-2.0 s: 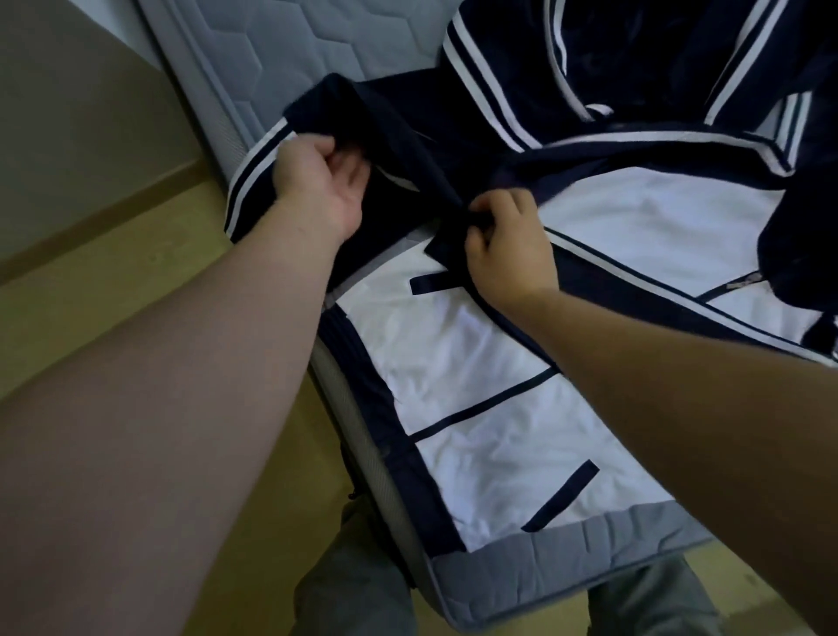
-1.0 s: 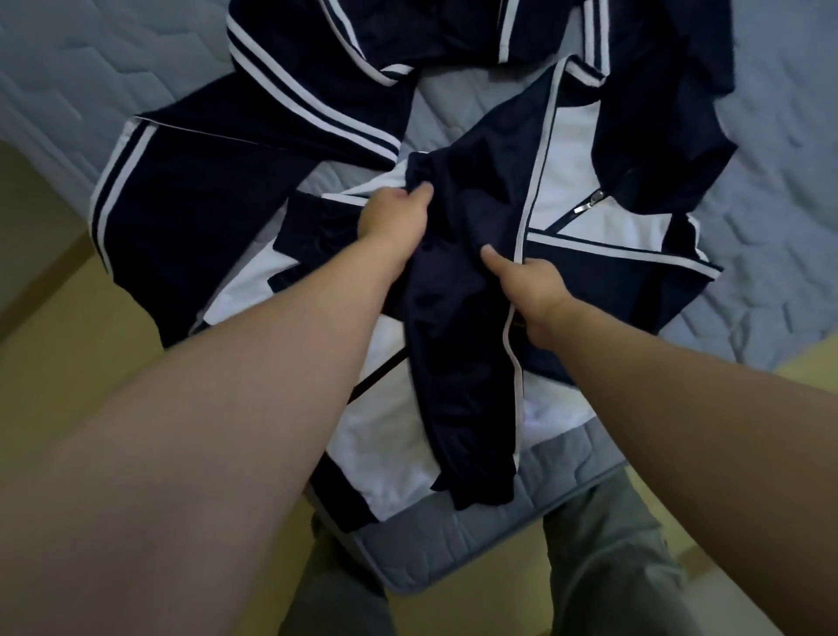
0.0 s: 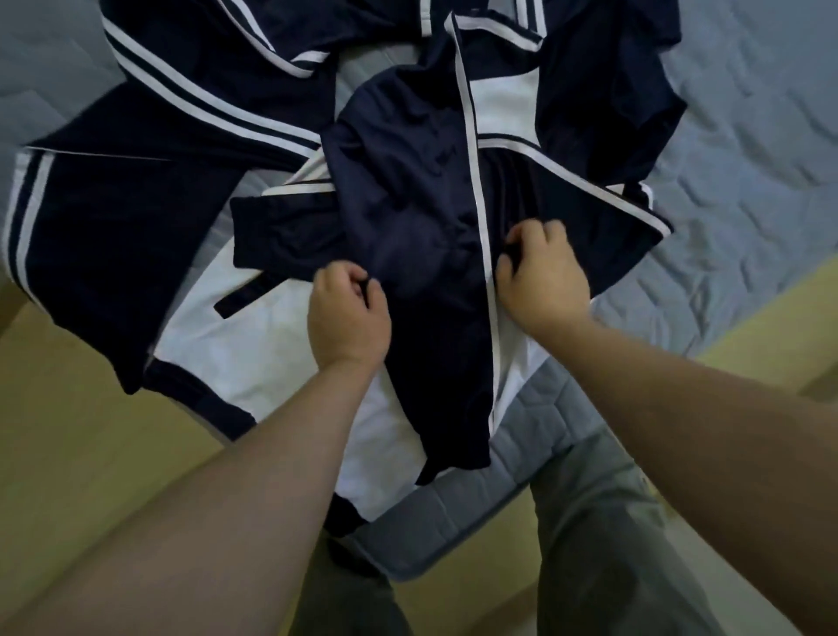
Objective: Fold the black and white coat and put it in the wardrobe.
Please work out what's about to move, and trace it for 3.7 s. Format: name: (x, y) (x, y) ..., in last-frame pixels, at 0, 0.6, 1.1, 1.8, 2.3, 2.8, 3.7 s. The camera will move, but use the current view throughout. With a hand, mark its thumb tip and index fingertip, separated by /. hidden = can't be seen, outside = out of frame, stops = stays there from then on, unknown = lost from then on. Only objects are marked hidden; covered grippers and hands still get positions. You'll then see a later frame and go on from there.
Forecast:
black and white coat: (419, 249) (426, 248) (445, 261) (436, 275) (420, 274) (449, 274) (488, 242)
left hand: (374, 278)/(364, 276) (567, 318)/(551, 335) (596, 390)/(583, 405) (371, 249)/(342, 238) (321, 257)/(293, 222) (397, 142)/(377, 114) outside
right hand: (502, 254)/(512, 240) (631, 231)/(640, 210) (644, 263)/(656, 228) (472, 402)/(478, 396) (433, 460)/(448, 443) (571, 193)/(584, 182) (681, 212)/(720, 210)

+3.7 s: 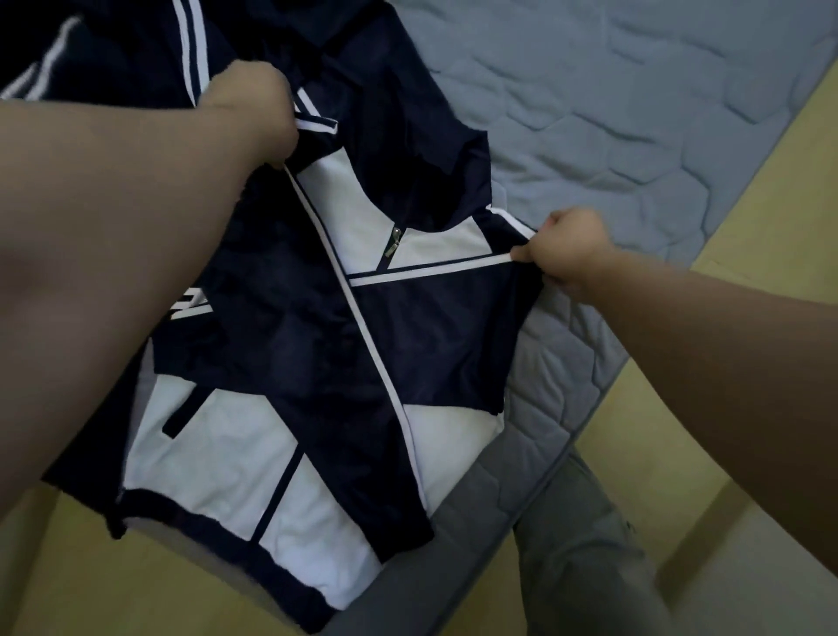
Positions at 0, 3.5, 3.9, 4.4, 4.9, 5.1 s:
black and white coat: (334, 341) (356, 325) (346, 334) (315, 398) (300, 399) (295, 399)
left hand: (266, 145)/(270, 131) (246, 215)/(247, 201) (189, 228)/(193, 194) (175, 425)/(167, 404) (290, 407)/(313, 415) (301, 420)/(311, 418)
right hand: (512, 254)/(537, 246) (532, 284)/(541, 284) (520, 336)/(537, 347) (450, 545)/(438, 501) (336, 380)/(370, 348) (302, 374)/(337, 360)

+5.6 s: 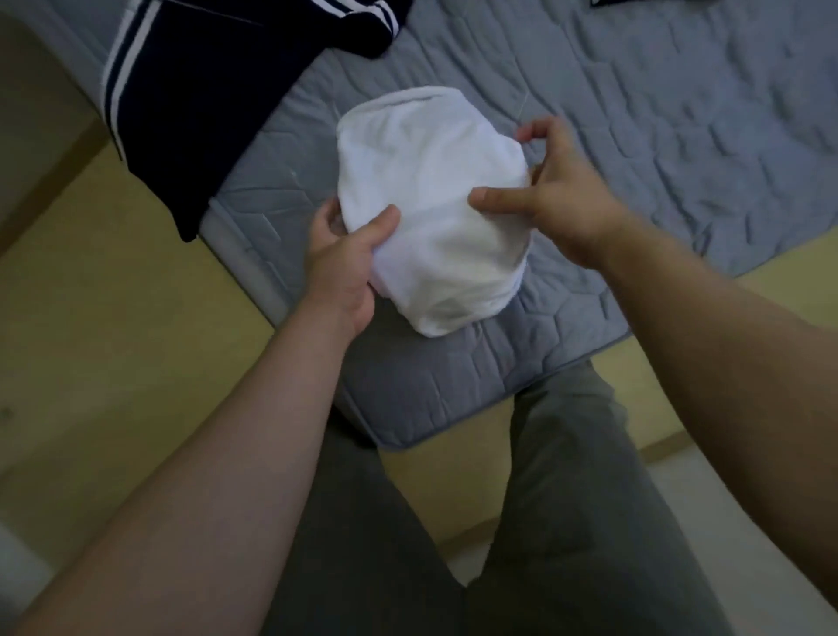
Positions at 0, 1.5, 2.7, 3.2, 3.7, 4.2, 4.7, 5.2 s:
black and white coat: (432, 210) (386, 260) (377, 246) (376, 236) (388, 251) (389, 260) (423, 295) (430, 288)
left hand: (397, 219)/(353, 200) (385, 297)/(359, 308) (424, 282)/(417, 292) (422, 281)/(422, 273) (426, 311)/(429, 312) (437, 343)/(439, 328) (471, 275)/(485, 268) (463, 251)/(457, 252)
right hand: (472, 199)/(506, 139) (429, 328)/(433, 306) (438, 305)/(458, 318) (410, 299)/(420, 288) (448, 327)/(449, 324) (457, 342)/(462, 332) (464, 312)/(467, 309) (476, 330)/(478, 332)

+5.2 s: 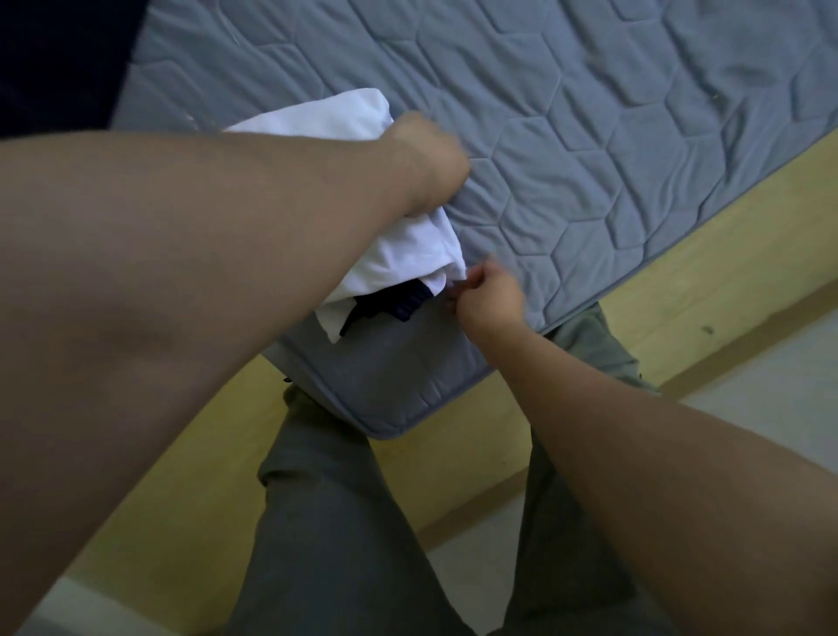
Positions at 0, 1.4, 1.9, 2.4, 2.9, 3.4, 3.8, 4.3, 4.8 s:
black and white coat: (393, 243) (340, 217) (248, 324) hidden hidden hidden hidden hidden hidden
left hand: (426, 189)/(419, 191) (312, 231)/(305, 248) (213, 316)/(242, 324) unknown
right hand: (459, 287)/(460, 288) (377, 214)/(416, 210) (296, 289)/(321, 300) unknown

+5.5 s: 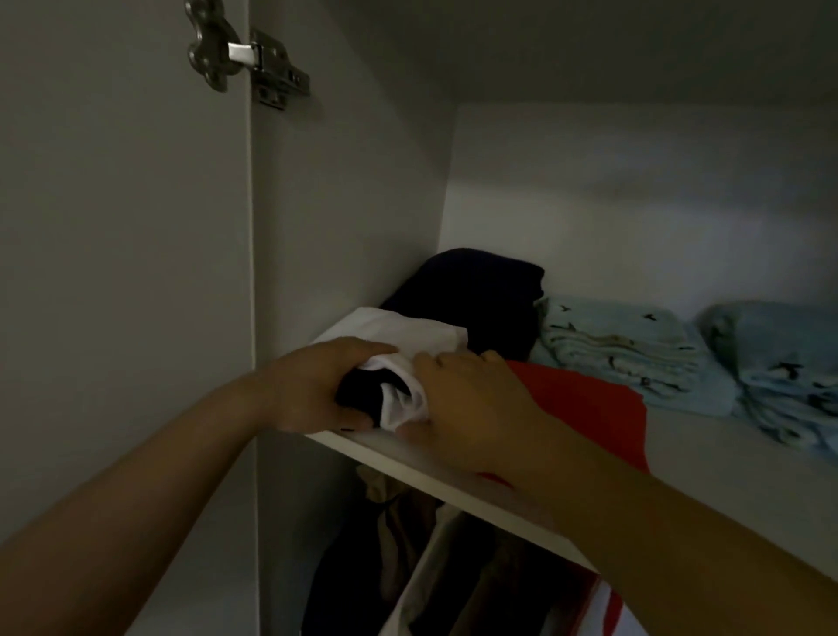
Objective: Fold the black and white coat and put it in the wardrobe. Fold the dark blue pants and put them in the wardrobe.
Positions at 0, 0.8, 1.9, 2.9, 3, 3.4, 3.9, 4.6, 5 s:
folded red garment: (583, 413) (563, 442) (671, 500) hidden hidden hidden hidden hidden hidden
left hand: (376, 422)/(398, 349) (546, 408)/(563, 402) outside unknown
right hand: (396, 412)/(416, 374) (574, 423)/(584, 445) outside unknown

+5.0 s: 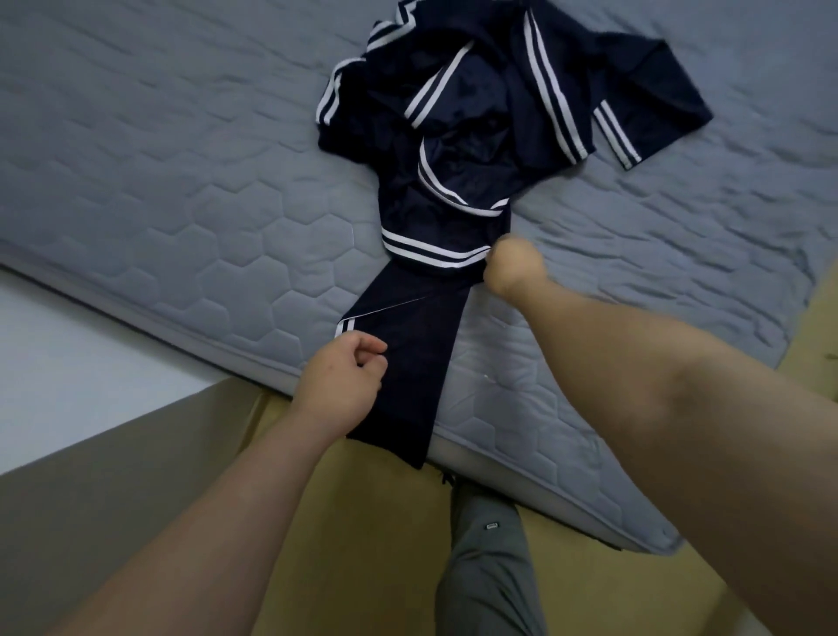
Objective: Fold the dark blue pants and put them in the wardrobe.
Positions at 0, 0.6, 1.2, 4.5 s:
dark blue pants with white stripes: (465, 164) (479, 227) hidden hidden
left hand: (380, 353)/(387, 348) (265, 415)/(254, 384) unknown
right hand: (498, 264)/(498, 262) (504, 105)/(443, 70) unknown

